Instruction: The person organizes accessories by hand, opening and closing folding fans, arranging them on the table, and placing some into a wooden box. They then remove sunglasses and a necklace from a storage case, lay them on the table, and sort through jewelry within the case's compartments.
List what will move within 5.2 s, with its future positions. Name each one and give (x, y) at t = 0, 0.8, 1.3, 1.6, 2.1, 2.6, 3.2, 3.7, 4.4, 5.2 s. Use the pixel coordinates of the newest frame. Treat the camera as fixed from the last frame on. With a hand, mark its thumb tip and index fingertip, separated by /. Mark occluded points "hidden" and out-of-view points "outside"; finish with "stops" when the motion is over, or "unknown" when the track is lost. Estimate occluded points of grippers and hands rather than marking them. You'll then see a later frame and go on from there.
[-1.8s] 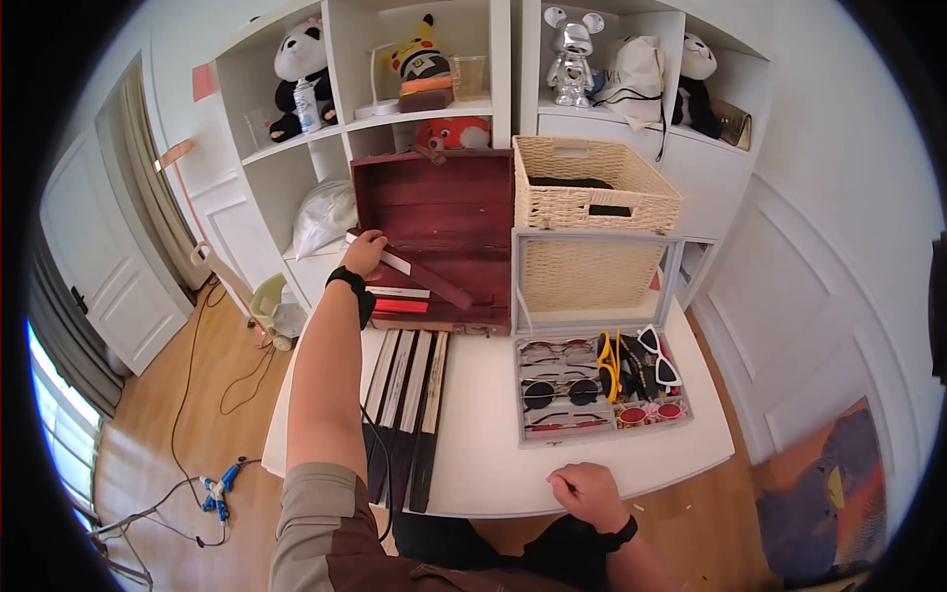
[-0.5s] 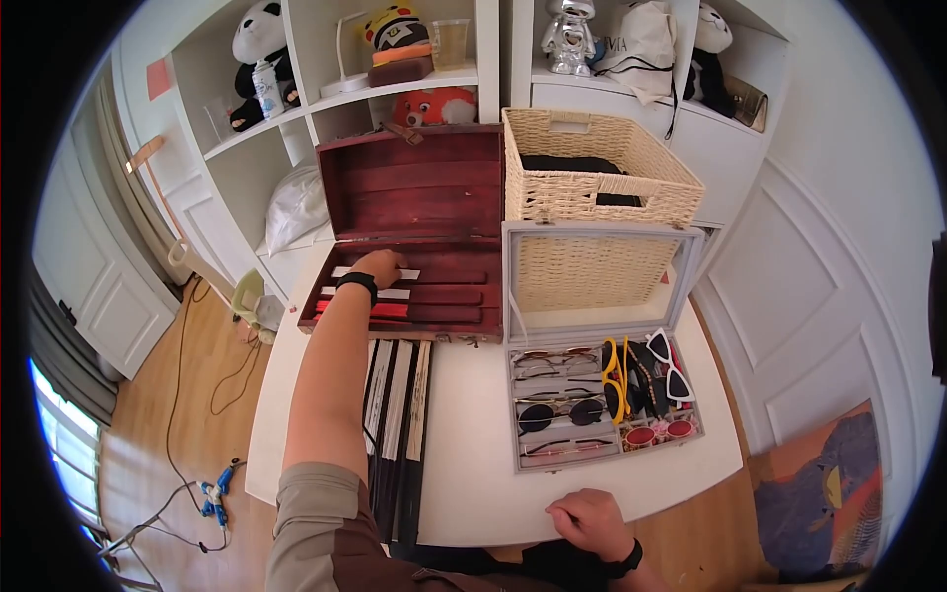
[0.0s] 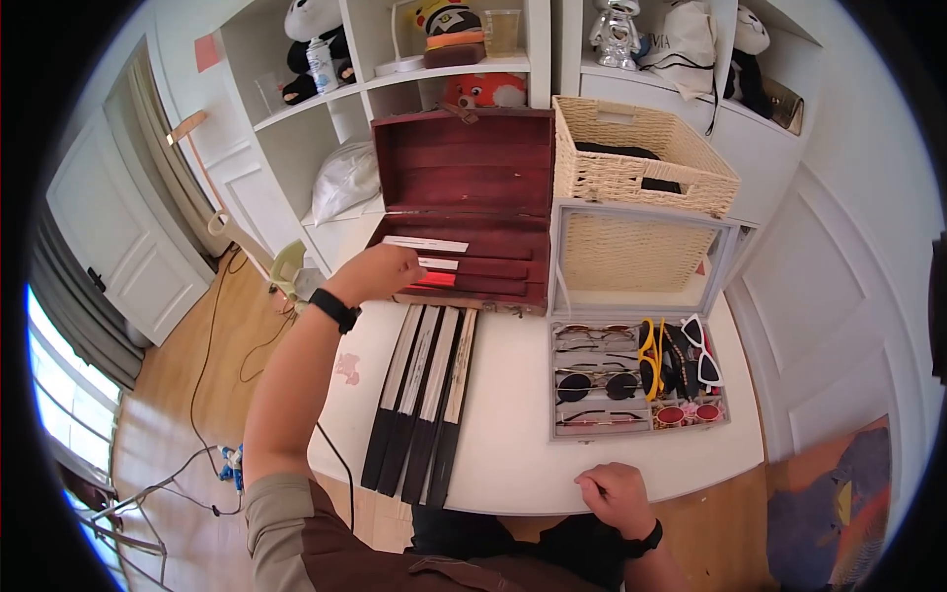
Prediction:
black and white folding fan: (391, 394) (387, 393) (357, 420) (331, 431) (331, 428) (334, 427) (389, 278) (470, 232) stops
left hand: (423, 271)/(411, 276) (402, 364)/(387, 338) (343, 392)/(341, 364) (334, 406)/(366, 392) (292, 401)/(322, 380) (313, 411)/(324, 402) (359, 295)/(364, 267) (441, 246)/(445, 224) (437, 242)/(444, 221) (438, 236)/(439, 226)

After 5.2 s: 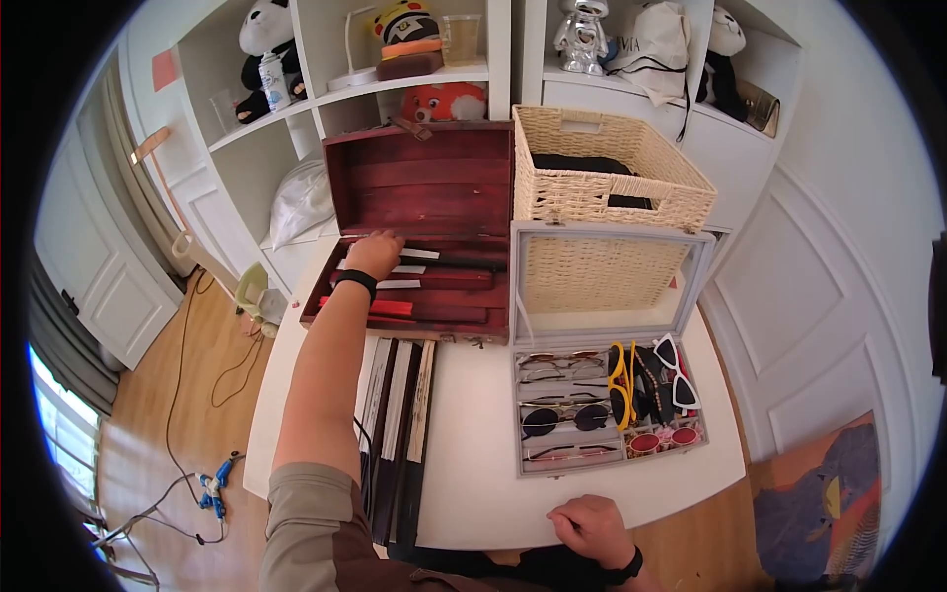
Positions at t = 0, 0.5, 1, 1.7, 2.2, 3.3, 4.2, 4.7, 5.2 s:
left hand: (395, 261)/(395, 250) (398, 261)/(394, 250) (386, 268)/(378, 267) (397, 269)/(404, 264) (392, 267)/(402, 256) (400, 263)/(401, 249) (399, 253)/(405, 250) (391, 251)/(394, 250) (367, 295)/(364, 283)

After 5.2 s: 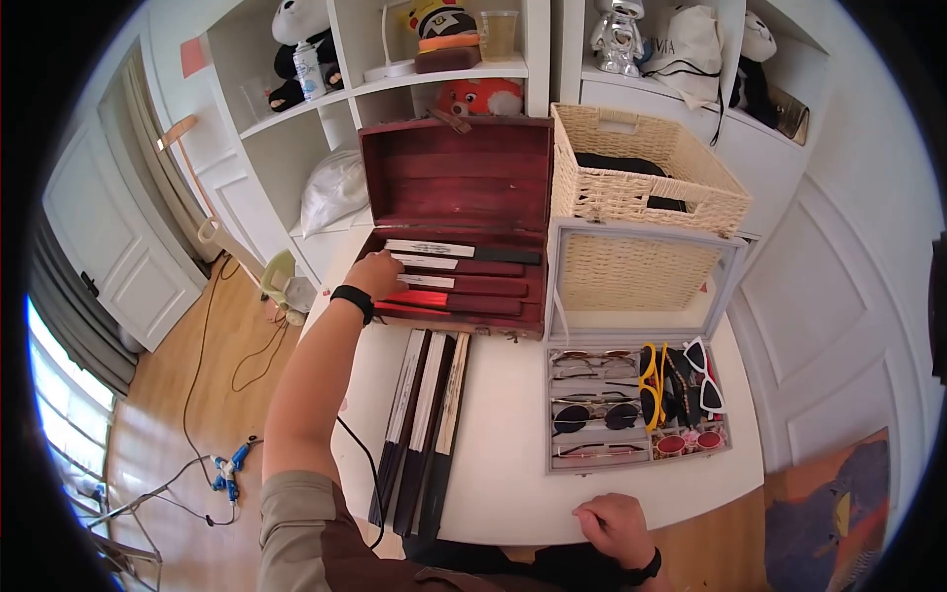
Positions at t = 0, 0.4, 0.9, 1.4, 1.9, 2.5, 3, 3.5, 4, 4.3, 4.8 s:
black and cream folding fan: (447, 434) (447, 434) (447, 434) (447, 434) (447, 434) (447, 434) (447, 434) (457, 439) (467, 437) (471, 437) (485, 436)
left hand: (401, 286)/(398, 273) (385, 281)/(386, 272) (404, 285)/(409, 269) (410, 296)/(406, 276) (411, 297)/(404, 275) (384, 319)/(383, 300) (385, 359)/(385, 351) (368, 345)/(376, 347) (375, 316)/(384, 324) (370, 316)/(377, 329) (363, 317)/(375, 334)
right hand: (577, 515)/(580, 514) (579, 513)/(580, 514) (580, 513)/(580, 513) (579, 512)/(580, 512) (581, 512)/(580, 513) (579, 511)/(577, 510) (444, 490)/(443, 459) (432, 472)/(436, 443) (443, 456)/(456, 421) (447, 468)/(461, 409) (463, 488)/(485, 405)

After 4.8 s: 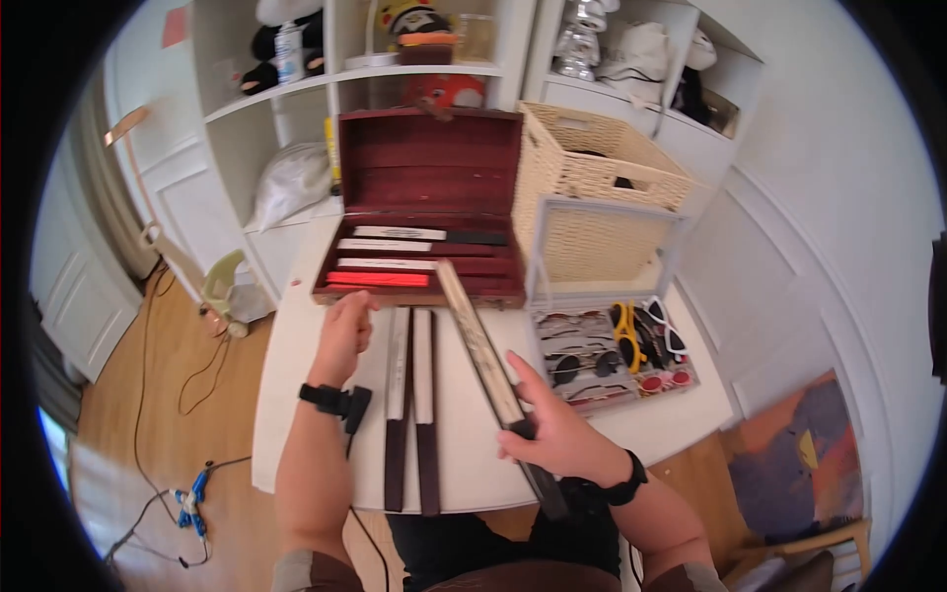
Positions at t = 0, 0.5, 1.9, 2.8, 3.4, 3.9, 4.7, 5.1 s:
black and cream folding fan: (499, 392) (412, 366) (387, 339) (394, 345) (401, 340) (443, 266) (419, 244) (422, 246)
left hand: (360, 292)/(372, 310) (340, 312)/(363, 302) (289, 291)/(325, 284) (292, 288)/(319, 288) (278, 292)/(315, 288) (286, 287)/(322, 298) (301, 285)/(330, 304) (305, 285)/(334, 304)
right hand: (500, 438)/(507, 354) (447, 394)/(427, 346) (471, 368)/(463, 365) (466, 389)/(467, 360) (472, 378)/(472, 350) (503, 330)/(511, 303) (464, 256)/(464, 238) (465, 256)/(465, 240)

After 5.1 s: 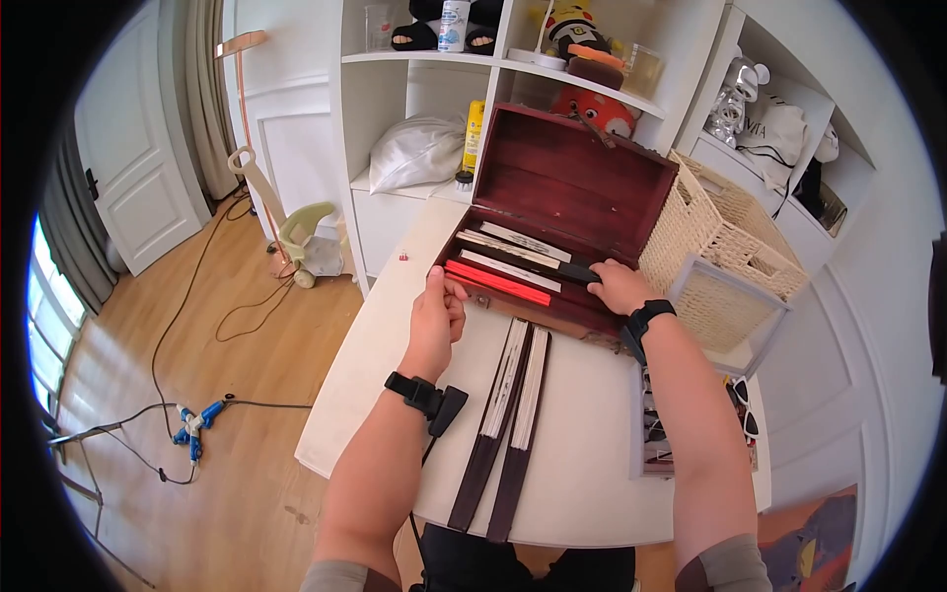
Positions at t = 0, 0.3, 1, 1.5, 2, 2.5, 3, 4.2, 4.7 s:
black and cream folding fan: (545, 262) (546, 264) (546, 267) (545, 267) (544, 265) (543, 263) (550, 267) (565, 270) (565, 270)
large dark maroon and white folding fan: (524, 434) (524, 434) (524, 434) (524, 434) (524, 434) (524, 434) (524, 434) (543, 433) (553, 435)
left hand: (433, 267)/(459, 297) (438, 267)/(459, 298) (447, 270)/(462, 300) (458, 274)/(465, 302) (461, 277)/(467, 303) (463, 279)/(468, 304) (483, 291)/(485, 315) (516, 326)/(511, 346) (519, 332)/(516, 354)
right hand: (592, 287)/(593, 271) (593, 289)/(593, 273) (587, 284)/(583, 282) (585, 276)/(581, 279) (573, 276)/(563, 274) (560, 282)/(552, 275) (563, 283)/(565, 268) (533, 464)/(541, 434) (546, 460)/(548, 431)

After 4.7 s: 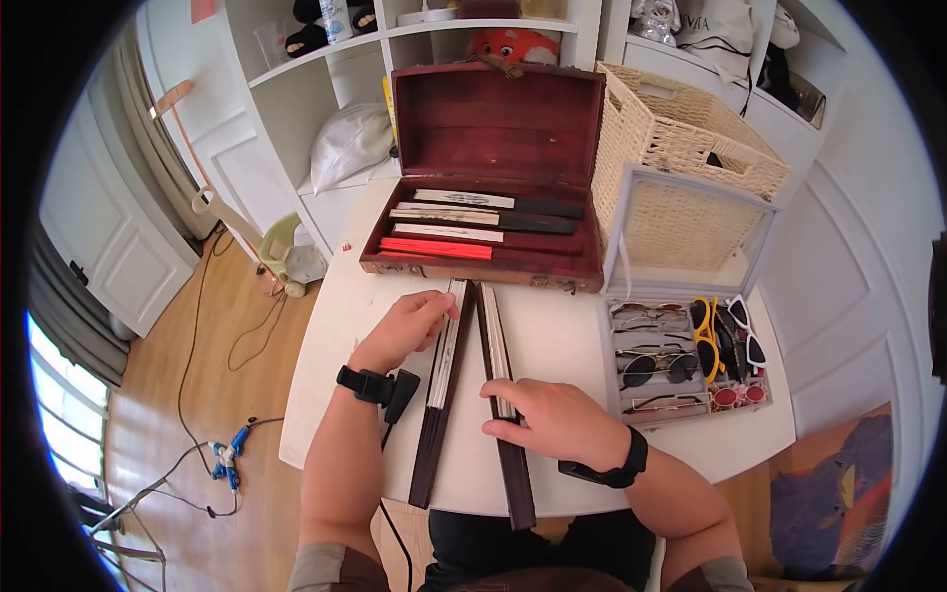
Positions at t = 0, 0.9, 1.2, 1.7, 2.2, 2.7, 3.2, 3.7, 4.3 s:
large dark maroon and white folding fan: (503, 400) (479, 393) (462, 394) (470, 412) (483, 400) (483, 403) (492, 386) (489, 383) (477, 389)
left hand: (447, 296)/(452, 319) (458, 294)/(463, 311) (444, 294)/(456, 306) (453, 308)/(474, 324) (443, 305)/(470, 321) (469, 314)/(474, 314) (455, 309)/(465, 307) (445, 305)/(461, 300) (450, 306)/(464, 298)
right hand: (491, 429)/(493, 396) (475, 441)/(467, 405) (477, 418)/(485, 389) (472, 415)/(481, 417) (484, 395)/(489, 405) (484, 397)/(495, 403) (497, 376)/(504, 386) (496, 378)/(493, 370) (490, 388)/(483, 385)

